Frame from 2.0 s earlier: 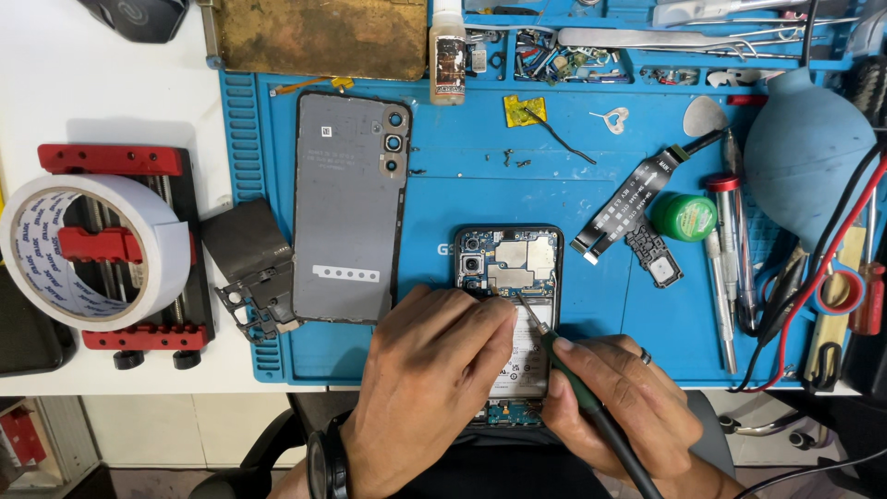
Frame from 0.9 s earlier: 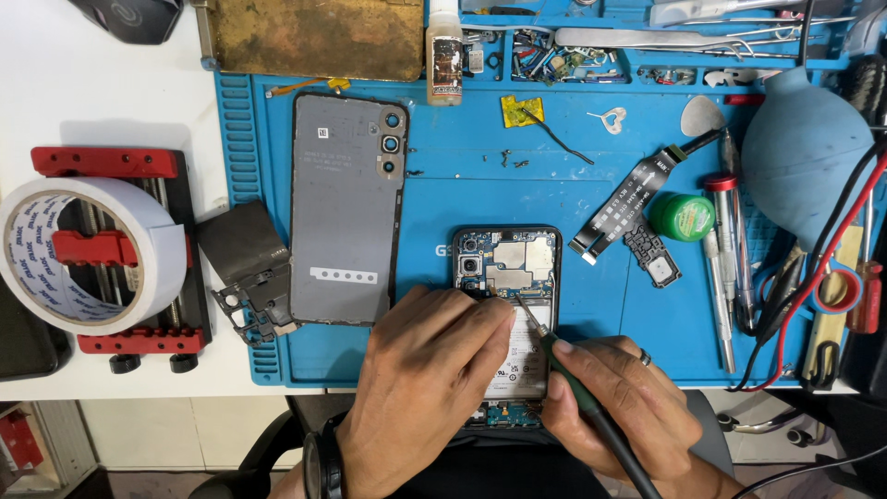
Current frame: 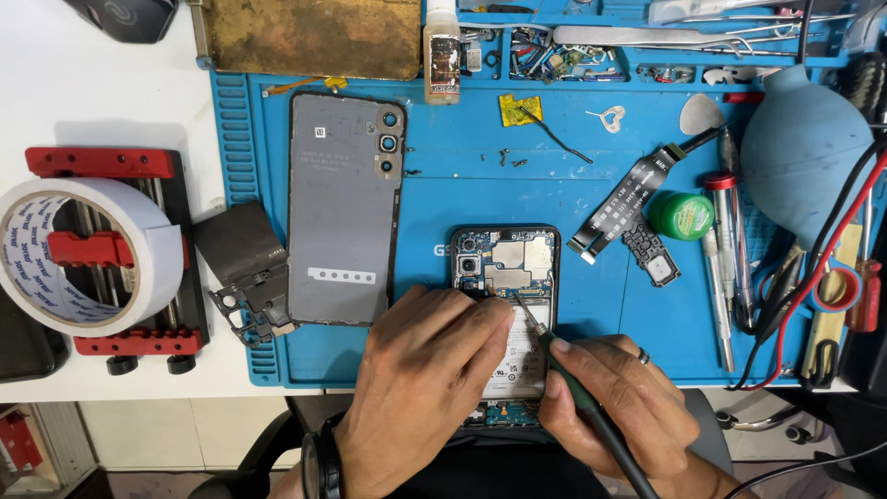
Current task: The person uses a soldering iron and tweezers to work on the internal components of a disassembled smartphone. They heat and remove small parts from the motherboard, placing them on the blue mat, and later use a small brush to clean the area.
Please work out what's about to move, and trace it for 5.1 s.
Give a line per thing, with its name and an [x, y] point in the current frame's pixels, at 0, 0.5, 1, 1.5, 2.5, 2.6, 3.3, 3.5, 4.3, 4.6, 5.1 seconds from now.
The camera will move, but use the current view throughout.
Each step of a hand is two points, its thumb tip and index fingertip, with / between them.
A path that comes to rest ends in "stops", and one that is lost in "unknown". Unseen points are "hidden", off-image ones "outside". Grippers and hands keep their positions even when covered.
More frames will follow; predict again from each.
soldering iron with green grip: [585, 401] [630, 400] [632, 398] [630, 396] [594, 401] [594, 401] [594, 399] [594, 399] [595, 399] [594, 398] [629, 402]
right hand: [550, 369]/[565, 345] [589, 362]/[587, 335] [585, 351]/[585, 329] [587, 361]/[588, 334] [555, 370]/[569, 346] [558, 370]/[571, 346] [557, 368]/[570, 344] [558, 369]/[569, 342] [561, 372]/[572, 347] [560, 370]/[571, 344] [590, 367]/[587, 338]

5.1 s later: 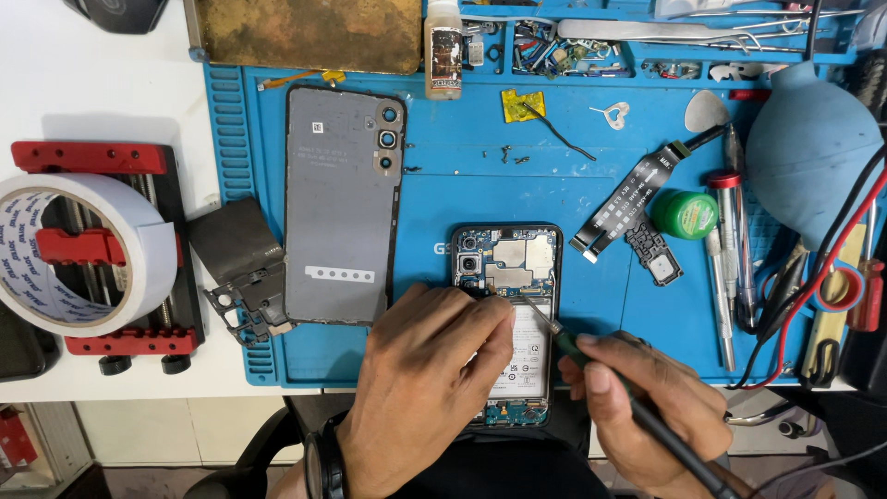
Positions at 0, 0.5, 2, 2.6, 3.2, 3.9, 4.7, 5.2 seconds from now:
soldering iron with green grip: [631, 402] [659, 371] [659, 370] [659, 368] [599, 400] stops
right hand: [592, 367]/[588, 337] [608, 326]/[591, 311] [609, 324]/[593, 309] [608, 324]/[592, 308] [562, 371]/[574, 346] stops

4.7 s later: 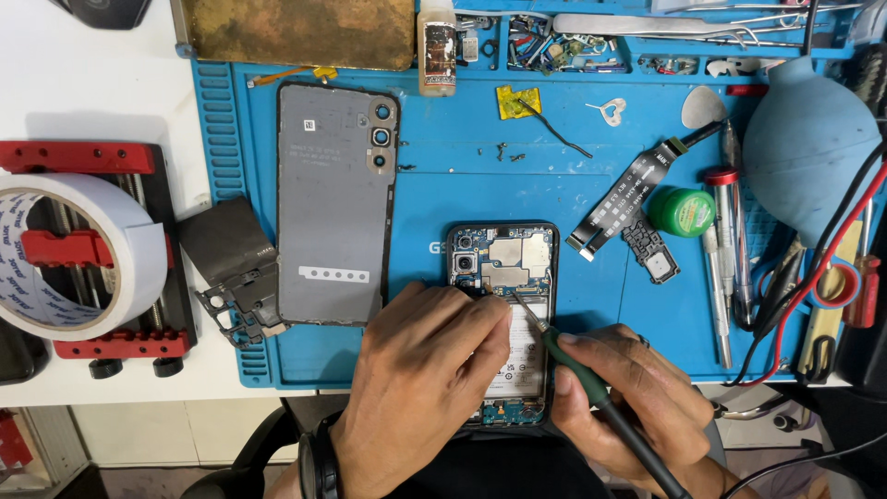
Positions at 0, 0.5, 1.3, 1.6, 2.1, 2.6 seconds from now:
soldering iron with green grip: [599, 396] [597, 397] [597, 398] [598, 398] [643, 399] outside
left hand: [507, 312]/[501, 318] [509, 313]/[503, 315] [511, 313]/[503, 316] [510, 314]/[502, 314] [507, 317]/[502, 327] [506, 333]/[505, 358]
right hand: [565, 368]/[573, 342] [560, 367]/[572, 342] [562, 365]/[572, 342] [563, 370]/[572, 344] [595, 367]/[609, 327] outside

